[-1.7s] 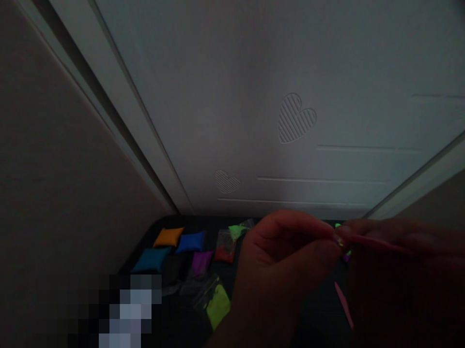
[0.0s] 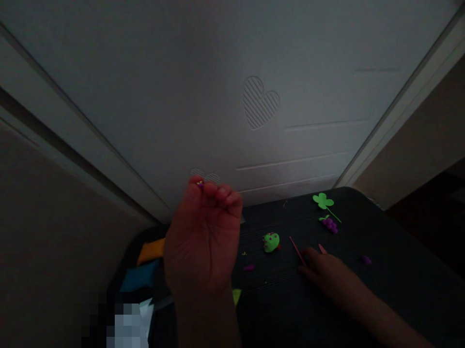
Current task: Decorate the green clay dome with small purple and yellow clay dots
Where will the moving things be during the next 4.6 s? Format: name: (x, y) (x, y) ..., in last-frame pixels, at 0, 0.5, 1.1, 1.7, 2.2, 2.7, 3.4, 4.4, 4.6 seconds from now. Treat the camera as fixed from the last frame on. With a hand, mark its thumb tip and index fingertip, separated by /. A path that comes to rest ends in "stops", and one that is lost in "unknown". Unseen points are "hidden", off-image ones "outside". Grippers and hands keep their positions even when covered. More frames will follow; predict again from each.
tiny purple and yellow clay dot: (200, 183) (236, 186) (337, 220) (340, 240) (337, 240) (332, 230) (330, 229) (324, 220) (346, 212)
left hand: (195, 186)/(194, 182) (235, 191)/(229, 183) (338, 225)/(321, 210) (346, 252)/(327, 213) (339, 257)/(325, 213) (330, 234)/(319, 205) (331, 231)/(315, 199) (323, 219)/(313, 196) (296, 205)/(292, 189)
right hand: (301, 265)/(304, 262) (296, 233)/(291, 233) (336, 234)/(342, 220) (332, 251)/(335, 239) (331, 250)/(335, 240) (331, 242)/(331, 230) (330, 232)/(334, 231) (325, 228)/(329, 223) (344, 221)/(350, 217)

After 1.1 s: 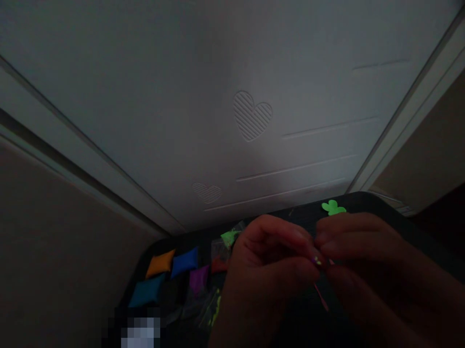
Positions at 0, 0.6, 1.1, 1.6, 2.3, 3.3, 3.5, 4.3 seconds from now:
tiny purple and yellow clay dot: (318, 261) (325, 284) (323, 283) (318, 269) (317, 266) (311, 252) (336, 244) (458, 220)
left hand: (318, 268)/(301, 246) (331, 302)/(307, 250) (323, 308)/(308, 249) (314, 274)/(304, 236) (316, 269)/(301, 226) (310, 251)/(300, 222) (287, 228)/(283, 209) (281, 270)/(267, 238)
right hand: (324, 273)/(326, 260) (320, 293)/(319, 281) (320, 291)/(320, 283) (320, 280)/(316, 269) (318, 267)/(319, 271) (315, 261)/(316, 258) (335, 255)/(340, 252) (459, 233)/outside

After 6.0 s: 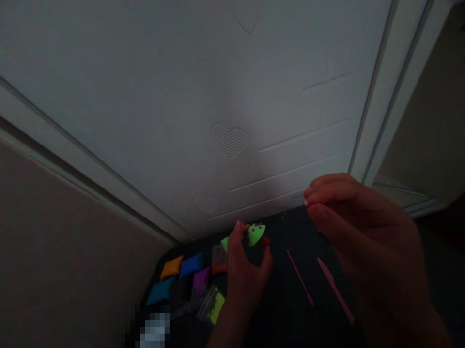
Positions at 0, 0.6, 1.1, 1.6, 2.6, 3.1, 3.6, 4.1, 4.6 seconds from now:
green clay mushroom with purple dots: (256, 234) (209, 225) (211, 229) (208, 242) (222, 243) (229, 243) (223, 241) stops
tiny purple and yellow clay dot: (306, 203) (246, 249) (242, 256) (247, 256) (259, 241) (248, 243) (242, 239) (236, 225) hidden
left hand: (266, 249)/(238, 224) (239, 244)/(174, 219) (245, 252)/(180, 218) (240, 252)/(191, 225) unknown
right hand: (313, 211)/(313, 207) (251, 254)/(245, 250) (245, 262)/(238, 258) (246, 259)/(246, 258) (259, 248)/(254, 245) (256, 251)/(246, 246) (252, 250)/(241, 243) (247, 256)/(240, 237) (253, 249)/(244, 233)

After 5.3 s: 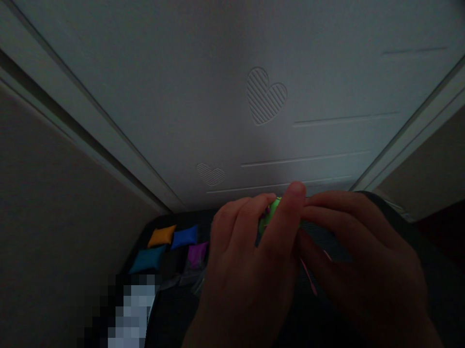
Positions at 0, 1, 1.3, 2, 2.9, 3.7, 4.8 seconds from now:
green clay mushroom with purple dots: (275, 214) (285, 209) (297, 223) (295, 219) (292, 228) (298, 233) (298, 231)
left hand: (290, 237)/(301, 187) (291, 237)/(306, 209) (303, 246)/(324, 231) (299, 235)/(312, 206) (289, 247)/(292, 182) (295, 252)/(304, 180) (292, 247)/(295, 185)
right hand: (300, 233)/(298, 218) (328, 243)/(322, 225) (332, 244)/(325, 229) (330, 244)/(324, 227) (305, 235)/(300, 219) (308, 233)/(302, 218) (308, 233)/(303, 214)

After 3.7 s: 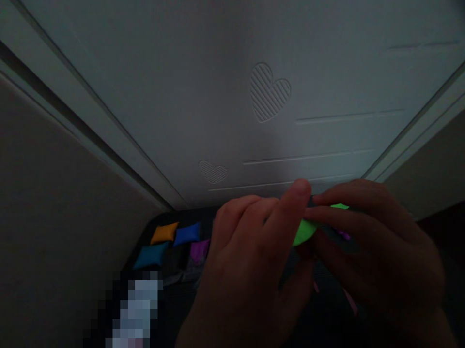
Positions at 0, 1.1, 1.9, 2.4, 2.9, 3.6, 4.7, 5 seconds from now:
green clay mushroom with purple dots: (302, 230) (302, 228) (292, 201) (292, 193) (317, 225) (292, 194) (313, 263) (311, 258)
left hand: (299, 249)/(311, 175) (297, 244)/(301, 180) (267, 218)/(261, 176) (242, 201)/(246, 182) (253, 209)/(261, 190) (285, 211)/(289, 195) (306, 275)/(304, 235) (301, 271)/(300, 228)
right hand: (312, 231)/(306, 215) (312, 230)/(308, 210) (294, 217)/(288, 193) (290, 208)/(285, 187) (313, 243)/(291, 237) (291, 220)/(282, 200) (295, 270)/(304, 244) (298, 267)/(304, 240)

